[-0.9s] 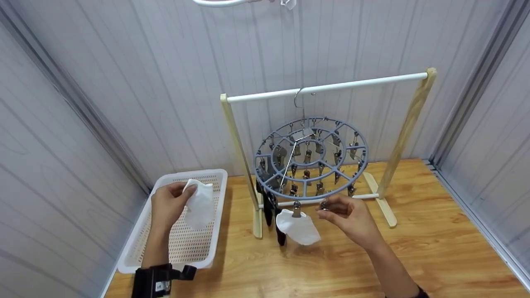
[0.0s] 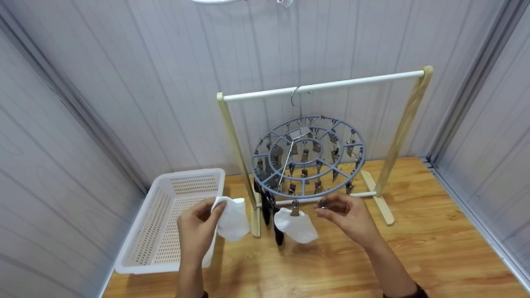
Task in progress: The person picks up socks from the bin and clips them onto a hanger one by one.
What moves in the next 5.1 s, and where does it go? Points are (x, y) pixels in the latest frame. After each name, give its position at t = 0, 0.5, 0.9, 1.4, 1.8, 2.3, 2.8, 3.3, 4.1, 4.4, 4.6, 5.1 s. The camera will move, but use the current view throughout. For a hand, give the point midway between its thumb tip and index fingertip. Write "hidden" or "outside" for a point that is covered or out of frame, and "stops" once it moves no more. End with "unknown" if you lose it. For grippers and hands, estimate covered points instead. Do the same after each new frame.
white sock: (233, 219) (241, 230) (245, 231) (265, 238) (284, 243) (291, 244) (295, 243) (296, 244) stops
left hand: (221, 200) (228, 211) (233, 212) (254, 217) (275, 222) (283, 223) (288, 223) (289, 223) stops
right hand: (316, 207) (317, 208) (317, 207) (316, 209) (313, 212) (309, 213) (308, 215) (312, 212) (308, 213) (307, 214) stops

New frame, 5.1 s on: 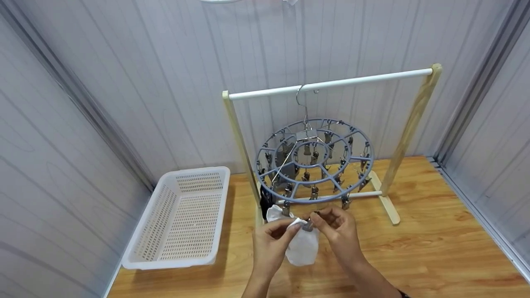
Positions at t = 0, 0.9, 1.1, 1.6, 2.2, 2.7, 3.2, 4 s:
white sock: (302, 245) (306, 243) (306, 240) (314, 236) (320, 233) (321, 233) (323, 228) (331, 226)
left hand: (297, 222) (296, 220) (292, 218) (273, 214) (268, 212) (267, 212) (264, 211) (255, 208)
right hand: (310, 215) (306, 212) (307, 210) (311, 208) (315, 205) (315, 204) (317, 200) (321, 194)

